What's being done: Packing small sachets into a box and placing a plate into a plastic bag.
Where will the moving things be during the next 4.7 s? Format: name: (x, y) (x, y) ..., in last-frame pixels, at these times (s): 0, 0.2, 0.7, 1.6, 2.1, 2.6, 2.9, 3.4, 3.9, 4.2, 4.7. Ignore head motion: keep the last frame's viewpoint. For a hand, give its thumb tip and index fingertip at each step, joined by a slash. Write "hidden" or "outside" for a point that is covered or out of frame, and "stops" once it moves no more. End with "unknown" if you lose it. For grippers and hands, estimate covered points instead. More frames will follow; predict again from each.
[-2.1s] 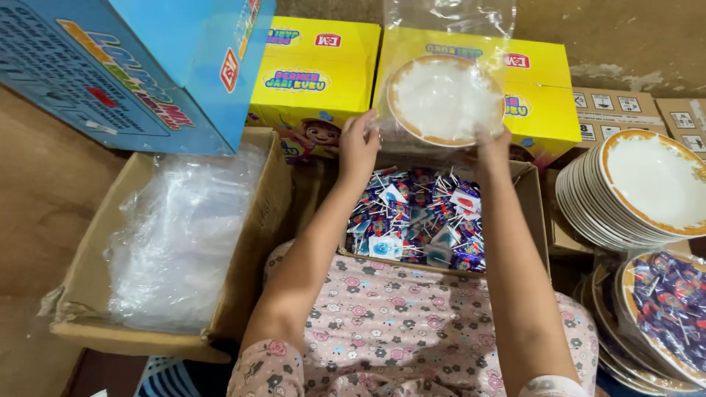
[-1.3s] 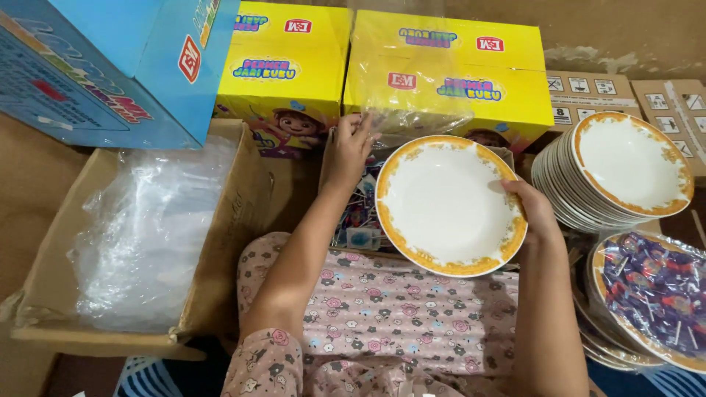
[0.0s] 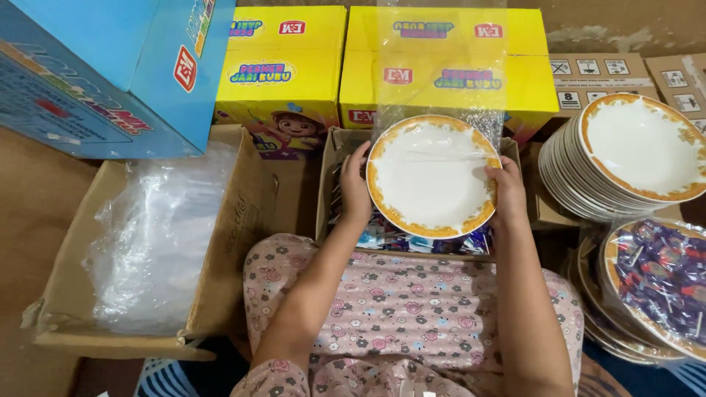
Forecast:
white plate with orange rim: (434, 176) (434, 170) (458, 118) (423, 86) (430, 93) (423, 91) (423, 91) (423, 91) (423, 91) (426, 111) (423, 98)
clear plastic bag: (439, 83) (445, 76) (446, 93) (425, 79) (430, 100) (421, 94) (424, 109) (424, 102) (424, 105) (426, 122) (424, 103)
left hand: (376, 164)/(366, 143) (362, 151)/(362, 136) (413, 190)/(410, 190) (388, 128)/(387, 126) (363, 103)/(375, 114) (409, 120)/(410, 121) (365, 110)/(368, 111) (394, 136)/(370, 118) (378, 129)/(379, 126) (358, 131)/(356, 124) (377, 138)/(363, 128)
right hand: (490, 169)/(495, 160) (492, 167)/(502, 155) (493, 143)/(502, 141) (454, 130)/(457, 135) (494, 125)/(497, 120) (445, 140)/(446, 141) (472, 131)/(468, 127) (453, 149)/(486, 129) (463, 141)/(470, 125) (482, 137)/(494, 139) (466, 143)/(480, 132)

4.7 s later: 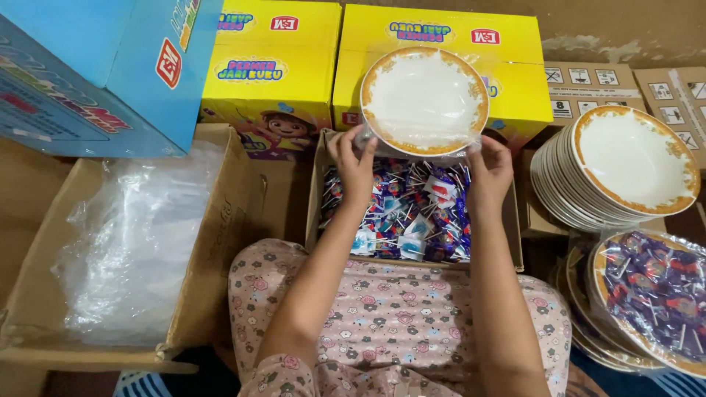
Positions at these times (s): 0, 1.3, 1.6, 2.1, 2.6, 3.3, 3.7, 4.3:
white plate with orange rim: (425, 101) (435, 83) stops
clear plastic bag: (425, 107) (445, 93) (433, 88) stops
pair of purple lollipop sachets: hidden hidden hidden hidden (432, 196) (433, 109) (434, 76) (433, 94)
left hand: (376, 141)/(361, 130) (424, 68)/(439, 53) (427, 180)/(439, 159) (394, 211)/(399, 209) (400, 196)/(403, 192) (417, 132)/(414, 115) (385, 177)/(388, 166) (392, 226)/(396, 219)
right hand: (467, 149)/(481, 138) (471, 182)/(470, 174) (431, 208)/(425, 200) (444, 201)/(440, 199) (471, 193)/(473, 192) (440, 129)/(442, 119) (409, 110)/(419, 106) (413, 230)/(413, 228)

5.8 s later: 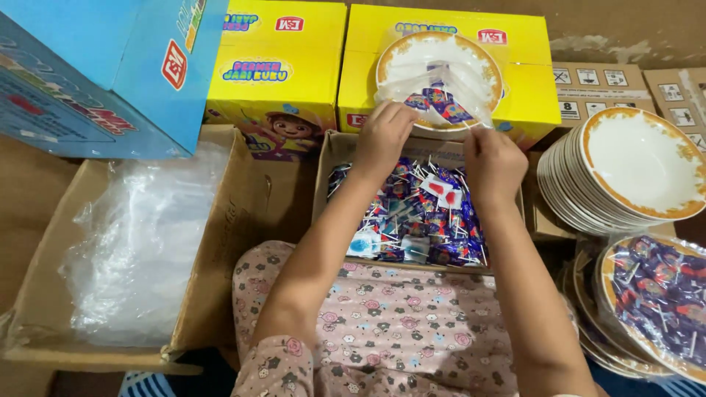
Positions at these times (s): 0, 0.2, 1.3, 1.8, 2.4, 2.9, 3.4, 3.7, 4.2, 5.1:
pair of purple lollipop sachets: (439, 104) (432, 96) (425, 81) (425, 81) (425, 81) hidden hidden hidden hidden hidden
purple lollipop sachet: hidden hidden hidden hidden (414, 152) (416, 92) (415, 70) (420, 80) hidden hidden
purple lollipop sachet: hidden hidden hidden hidden (457, 154) (435, 88) (436, 63) (439, 74) hidden hidden
left hand: (414, 118)/(418, 117) (418, 121)/(421, 102) (390, 222)/(397, 219) (382, 204)/(380, 204) (382, 165)/(381, 164) (404, 106)/(400, 108) (383, 164)/(385, 162) (393, 218)/(389, 204) (390, 213)/(393, 210) (392, 186)/(396, 184)
right hand: (472, 135)/(475, 134) (435, 116)/(444, 103) (433, 226)/(429, 221) (444, 215)/(450, 212) (478, 188)/(482, 189) (429, 109)/(437, 111) (406, 96)/(420, 97) (431, 166)/(430, 166) (429, 225)/(429, 219) (422, 227)/(424, 213)

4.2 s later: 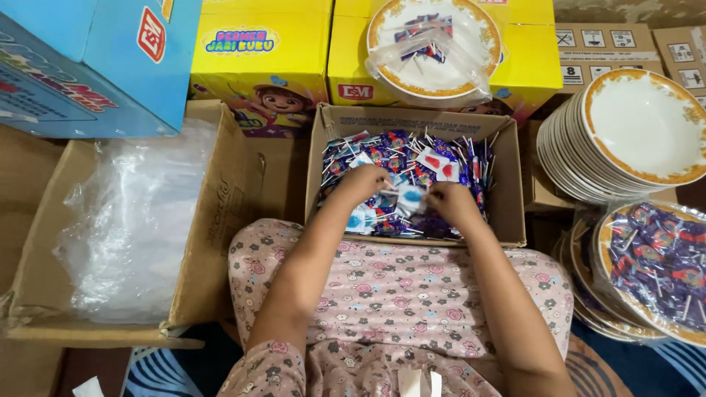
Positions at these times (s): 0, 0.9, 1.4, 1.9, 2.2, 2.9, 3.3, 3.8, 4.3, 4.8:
pair of purple lollipop sachets: hidden hidden (416, 155) (421, 46) (421, 36) (420, 40) (420, 40) (420, 40) (420, 40) hidden
bunch of purple lollipop sachets: hidden hidden hidden hidden hidden hidden (432, 164) (417, 166) (401, 152) (428, 48)
left hand: (386, 188)/(390, 185) (388, 161)/(392, 158) (401, 156)/(402, 153) (403, 72)/(405, 74) (401, 72)/(399, 64) (385, 176)/(388, 177) (395, 163)/(392, 159) (413, 171)/(401, 153) (389, 150)/(378, 142) (372, 149)/(370, 143)
right hand: (427, 199)/(427, 194) (420, 201)/(422, 188) (438, 168)/(438, 167) (424, 62)/(421, 54) (407, 74)/(411, 65) (422, 215)/(432, 200) (431, 181)/(430, 180) (425, 175)/(423, 177) (410, 183)/(405, 186) (438, 71)/(436, 75)

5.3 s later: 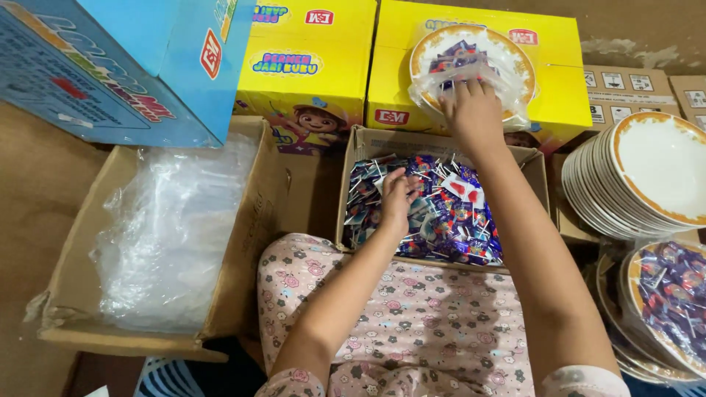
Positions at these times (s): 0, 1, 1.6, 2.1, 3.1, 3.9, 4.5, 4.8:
bunch of purple lollipop sachets: hidden hidden (418, 175) (411, 180) (402, 184) (410, 183) (431, 170) (460, 94)
left hand: (405, 179)/(403, 170) (401, 206)/(405, 200) (411, 188)/(403, 170) (405, 173)/(401, 174) (404, 179)/(397, 178) (411, 175)/(404, 179) (388, 156)/(397, 155) (383, 156)/(396, 155)
right hand: (442, 100)/(457, 86) (433, 188)/(432, 187) (443, 185)/(442, 183) (441, 185)/(438, 180) (427, 196)/(423, 197) (426, 198)/(427, 197) (450, 189)/(447, 195) (470, 112)/(475, 130)

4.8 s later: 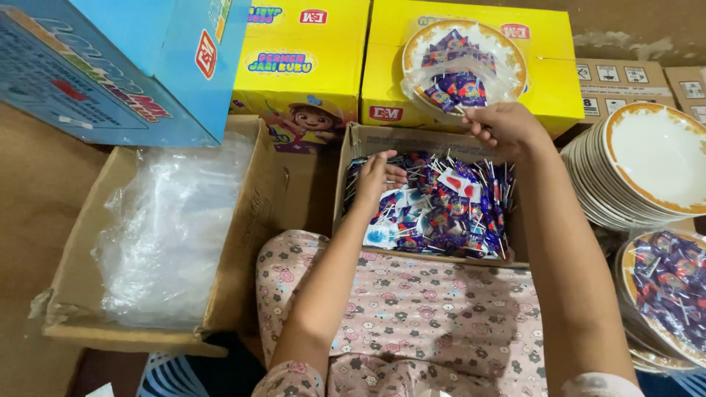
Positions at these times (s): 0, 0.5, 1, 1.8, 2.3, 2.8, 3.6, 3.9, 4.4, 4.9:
bunch of purple lollipop sachets: (457, 90) (451, 72) (452, 81) (456, 73) (450, 76) stops
bunch of purple lollipop sachets: hidden hidden hidden hidden hidden hidden (410, 175) (384, 161) (380, 159) (404, 171)
left hand: (382, 154)/(394, 153) (386, 156)/(398, 154) (388, 158)/(400, 155) (391, 163)/(397, 160) (376, 174)/(380, 168) (382, 179)/(381, 181) (415, 178)/(406, 170) (394, 164)/(383, 162) (388, 164)/(378, 156) (407, 174)/(395, 159)
right hand: (467, 108)/(472, 126) (441, 76)/(445, 75) (448, 87)/(456, 92) (440, 98)/(437, 85) (409, 212)/(404, 192) (410, 205)/(410, 200) (427, 170)/(424, 166) (425, 189)/(414, 175) (424, 179)/(423, 175) (423, 172)/(420, 169)

